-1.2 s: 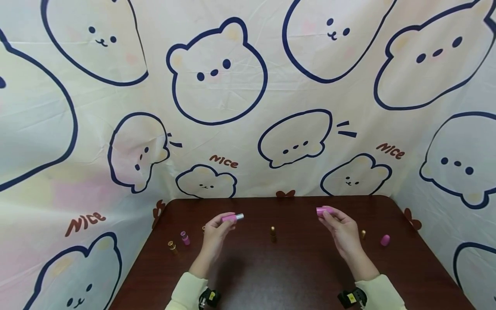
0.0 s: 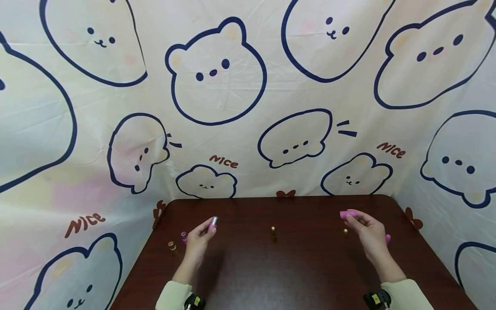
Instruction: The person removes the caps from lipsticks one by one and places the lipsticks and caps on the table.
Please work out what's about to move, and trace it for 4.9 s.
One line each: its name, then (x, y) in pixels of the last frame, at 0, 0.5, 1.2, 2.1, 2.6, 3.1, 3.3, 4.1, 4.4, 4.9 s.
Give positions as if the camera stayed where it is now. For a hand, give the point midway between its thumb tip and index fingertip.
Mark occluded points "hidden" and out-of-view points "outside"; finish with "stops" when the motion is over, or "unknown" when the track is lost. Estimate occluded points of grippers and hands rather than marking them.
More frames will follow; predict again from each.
pink lipstick: (212, 225) (207, 227) (203, 231) (197, 237) stops
pink lipstick cap: (346, 214) (357, 220) (361, 228) (359, 238) (358, 240) stops
left hand: (209, 224) (204, 226) (200, 231) (196, 236) (194, 237) stops
right hand: (342, 212) (350, 218) (354, 229) (352, 241) (352, 243) (352, 245) (351, 245) (352, 242) stops

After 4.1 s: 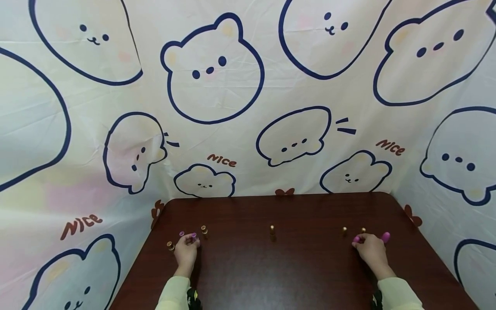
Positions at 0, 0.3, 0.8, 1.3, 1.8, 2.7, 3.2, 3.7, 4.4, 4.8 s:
right hand: (351, 240) (352, 241) (354, 239) (343, 225) (310, 220) (272, 227) (266, 231) (265, 230) (269, 227) (273, 225)

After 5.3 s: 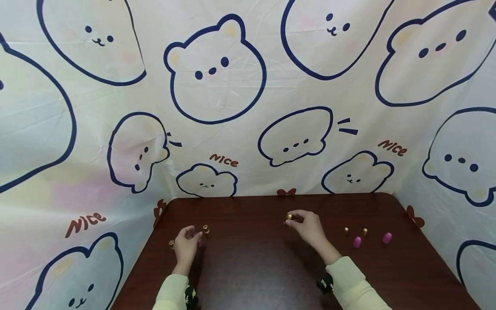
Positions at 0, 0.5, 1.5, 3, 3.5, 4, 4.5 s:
gold lipstick: (287, 222) (286, 215) (288, 200) (282, 192) (279, 193) (276, 194) (273, 196)
gold lipstick cap: (289, 217) (294, 209) (300, 195) (296, 191) (293, 191) (289, 192) (287, 194)
left hand: (193, 230) (193, 222) (216, 207) (255, 197) (263, 196) (268, 196) (269, 196)
right hand: (282, 219) (287, 209) (293, 196) (289, 190) (287, 191) (283, 192) (280, 194)

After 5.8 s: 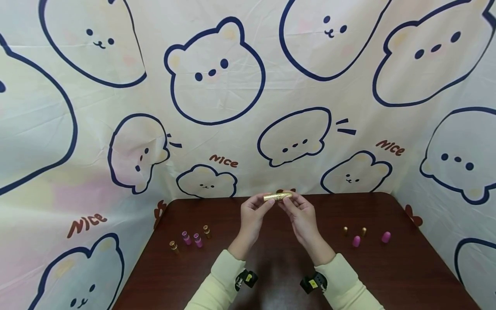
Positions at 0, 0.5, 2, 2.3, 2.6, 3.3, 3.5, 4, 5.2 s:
gold lipstick: (271, 197) (263, 196) (246, 203) (245, 207) (241, 209) (226, 215) (221, 217) (210, 221) (186, 233)
gold lipstick cap: (285, 195) (291, 193) (313, 198) (319, 199) (325, 200) (343, 205) (347, 206) (357, 210) (375, 223)
left hand: (267, 198) (257, 196) (242, 201) (241, 204) (237, 208) (221, 217) (216, 219) (206, 222) (182, 234)
right hand: (278, 195) (285, 192) (308, 197) (314, 198) (321, 199) (337, 205) (341, 207) (352, 209) (372, 223)

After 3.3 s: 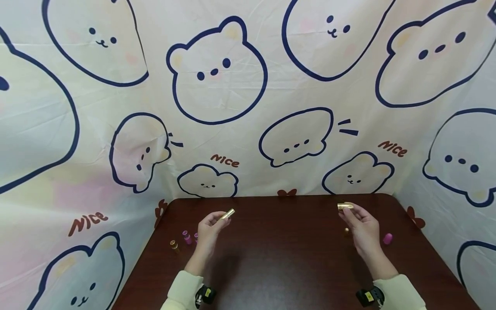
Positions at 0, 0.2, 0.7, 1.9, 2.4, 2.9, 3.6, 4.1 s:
gold lipstick: (227, 215) (222, 217) (211, 220) (186, 232) (187, 239) (188, 243) stops
gold lipstick cap: (345, 206) (349, 207) (359, 211) (377, 224) (378, 234) (376, 240) (374, 246) (373, 246)
left hand: (222, 216) (217, 219) (207, 221) (183, 234) (182, 241) (184, 244) stops
right hand: (339, 206) (343, 208) (354, 210) (373, 224) (374, 236) (371, 242) (368, 248) (368, 249)

